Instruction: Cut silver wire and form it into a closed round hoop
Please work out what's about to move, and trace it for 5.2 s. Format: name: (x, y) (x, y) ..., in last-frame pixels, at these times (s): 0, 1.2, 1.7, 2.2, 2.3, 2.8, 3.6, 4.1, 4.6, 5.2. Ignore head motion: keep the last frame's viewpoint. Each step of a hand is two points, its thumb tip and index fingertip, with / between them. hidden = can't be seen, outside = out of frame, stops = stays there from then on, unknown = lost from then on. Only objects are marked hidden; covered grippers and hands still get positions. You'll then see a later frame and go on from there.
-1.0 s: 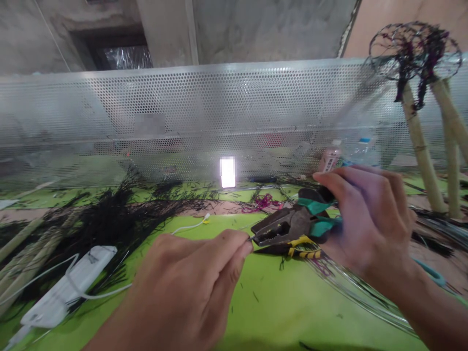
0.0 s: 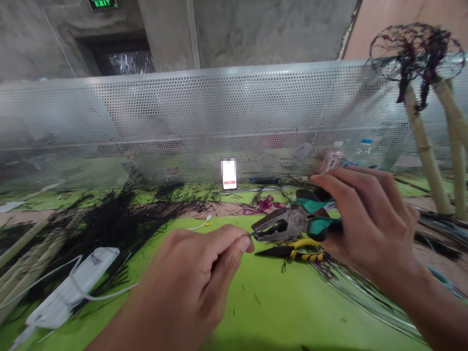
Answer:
green and black combination pliers: (303, 221) (303, 229) (340, 195) (296, 271) (297, 271) (298, 262) (293, 263) (282, 253) stops
length of silver wire: (252, 234) (249, 236) (244, 206) (265, 251) (268, 247) (289, 231) (292, 228) (287, 233) (290, 224) (290, 221)
left hand: (250, 247)/(250, 251) (244, 235)/(253, 256) (222, 219)/(232, 213) (259, 246)/(255, 275) (260, 243)/(262, 280) (273, 247)/(279, 263) (281, 245)/(286, 284) (265, 240)/(274, 290) (263, 242)/(280, 287) (264, 250)/(285, 284)
right hand: (324, 216)/(310, 182) (329, 216)/(314, 194) (315, 218)/(300, 205) (295, 303)/(279, 259) (292, 299)/(275, 260) (288, 278)/(278, 251) (286, 271)/(285, 275) (264, 259)/(263, 259) (263, 260)/(260, 258) (262, 255)/(266, 258)

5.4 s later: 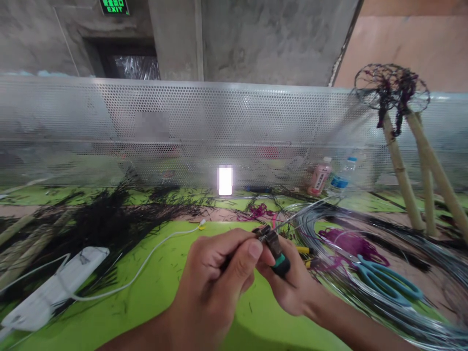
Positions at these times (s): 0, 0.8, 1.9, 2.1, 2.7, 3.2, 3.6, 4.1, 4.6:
green and black combination pliers: (274, 253) (274, 243) (274, 242) (272, 242) (268, 244) (263, 237) (263, 243) stops
length of silver wire: (282, 225) (280, 216) (279, 214) (278, 215) (273, 216) (266, 206) (266, 209) (257, 204) (257, 205)
left hand: (260, 242)/(276, 270) (253, 240)/(260, 256) (253, 236)/(269, 250) (253, 233)/(262, 259) (251, 238)/(256, 263) (247, 221)/(260, 239) (246, 225)/(249, 244) (237, 216)/(242, 233) (232, 226)/(242, 221)
right hand: (257, 255)/(260, 258) (259, 247)/(256, 241) (254, 246)/(250, 243) (259, 249)/(253, 243) (264, 249)/(247, 226) (244, 242)/(244, 241) (242, 248)/(242, 245) (244, 250)/(240, 242) (248, 254)/(243, 247)

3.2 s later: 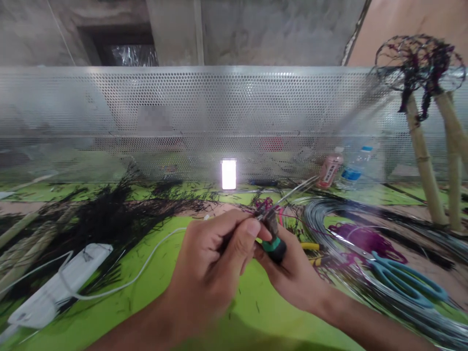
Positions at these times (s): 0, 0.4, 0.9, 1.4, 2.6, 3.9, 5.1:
green and black combination pliers: (272, 238) (272, 243) (269, 243) (270, 246) (265, 249) (273, 243) (273, 242)
length of silver wire: (276, 204) (277, 207) (266, 201) (265, 203) (258, 204) (279, 211) (286, 231)
left hand: (256, 223)/(272, 244) (255, 227)/(258, 249) (244, 218)/(250, 236) (239, 228)/(249, 223) (238, 229)/(251, 231) (255, 236)/(258, 263) (257, 240)/(273, 280)
right hand: (251, 243)/(251, 242) (249, 249)/(249, 246) (251, 251)/(247, 242) (256, 257)/(250, 249) (249, 255)/(245, 248) (255, 247)/(253, 243) (262, 247)/(253, 216)

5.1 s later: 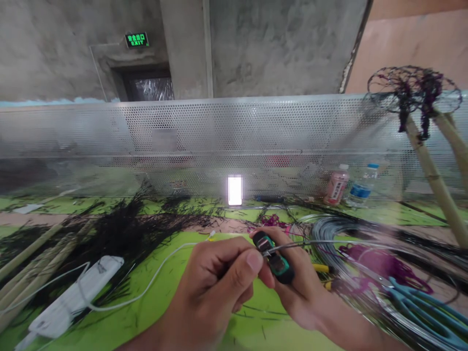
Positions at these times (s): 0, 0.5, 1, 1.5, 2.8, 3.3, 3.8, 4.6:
green and black combination pliers: (274, 257) (276, 259) (275, 256) (258, 229) (286, 233) (323, 225) (414, 249) (290, 266)
length of silver wire: (284, 247) (285, 247) (283, 240) (266, 211) (270, 305) (253, 229) (278, 240) (274, 249)
left hand: (256, 253)/(271, 290) (266, 259)/(281, 298) (258, 249)/(264, 291) (251, 224)/(261, 257) (240, 278)/(260, 281) (232, 227)/(239, 258) (253, 253)/(259, 249) (251, 261)/(258, 251)
right hand: (264, 262)/(255, 232) (265, 266)/(257, 240) (266, 262)/(256, 243) (247, 234)/(243, 230) (278, 248)/(266, 236) (311, 238)/(302, 229) (361, 266)/(353, 258) (270, 274)/(271, 272)

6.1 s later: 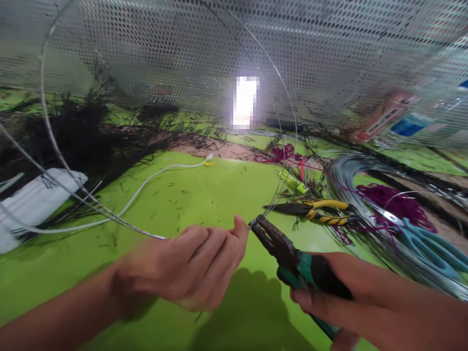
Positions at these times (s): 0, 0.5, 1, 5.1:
green and black combination pliers: (300, 267) (295, 263) (289, 259) (351, 310)
length of silver wire: (267, 212) (260, 213) (259, 203) (325, 150)
left hand: (236, 254)/(235, 234) (235, 252)/(237, 225) (231, 223)/(233, 219) unknown

